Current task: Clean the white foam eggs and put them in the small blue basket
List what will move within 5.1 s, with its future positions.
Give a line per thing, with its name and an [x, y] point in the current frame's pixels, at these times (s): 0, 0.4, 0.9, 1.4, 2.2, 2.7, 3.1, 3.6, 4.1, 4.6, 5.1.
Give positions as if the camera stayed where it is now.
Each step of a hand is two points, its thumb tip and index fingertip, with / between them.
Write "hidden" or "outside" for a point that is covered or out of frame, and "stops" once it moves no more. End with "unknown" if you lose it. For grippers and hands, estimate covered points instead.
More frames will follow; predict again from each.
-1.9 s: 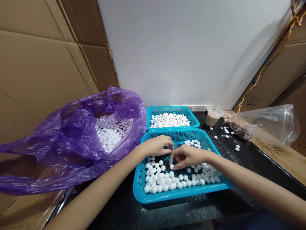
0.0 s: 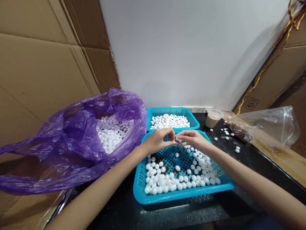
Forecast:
left hand: [177, 143]/[174, 140] [177, 142]/[179, 136] [178, 142]/[179, 137] [177, 141]/[179, 138] [177, 141]/[180, 138] [177, 140]/[179, 137] [177, 141]/[180, 138] [162, 124]/[161, 113] [163, 123]/[170, 115] [115, 114]/[121, 110] unknown
right hand: [178, 137]/[177, 139] [180, 136]/[178, 137] [179, 137]/[178, 138] [179, 137]/[178, 138] [180, 138]/[180, 135] [180, 137]/[180, 134] [179, 138]/[179, 134] [180, 132]/[180, 132] [179, 132]/[179, 133] [193, 125]/[191, 124] [215, 126]/[214, 123]

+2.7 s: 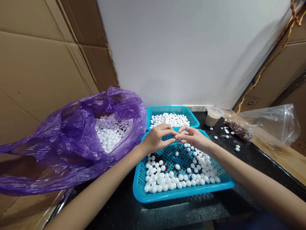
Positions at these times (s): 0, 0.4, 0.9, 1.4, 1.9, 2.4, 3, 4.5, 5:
left hand: [177, 139]/[179, 136] [177, 140]/[179, 137] [161, 123]/[160, 112] [162, 122]/[169, 113] [113, 113]/[120, 109] unknown
right hand: [179, 136]/[179, 133] [179, 137]/[179, 133] [179, 131]/[179, 131] [178, 131]/[178, 132] [193, 124]/[191, 122] [215, 125]/[213, 122] [220, 122]/[218, 121] [223, 121]/[221, 121] [224, 121]/[221, 121]

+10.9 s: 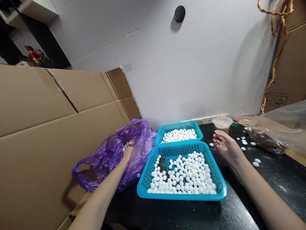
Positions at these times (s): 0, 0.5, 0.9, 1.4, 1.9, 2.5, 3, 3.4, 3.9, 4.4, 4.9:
handful of white foam eggs: hidden hidden hidden [141, 132] [184, 147] hidden hidden hidden hidden hidden hidden

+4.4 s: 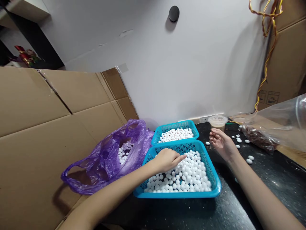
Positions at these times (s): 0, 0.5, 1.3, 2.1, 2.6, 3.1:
left hand: [185, 155]/[176, 166] [159, 166]/[161, 164] [158, 171]/[160, 169] [160, 181]/[162, 175] [158, 179]/[161, 179] [162, 170]/[166, 168]

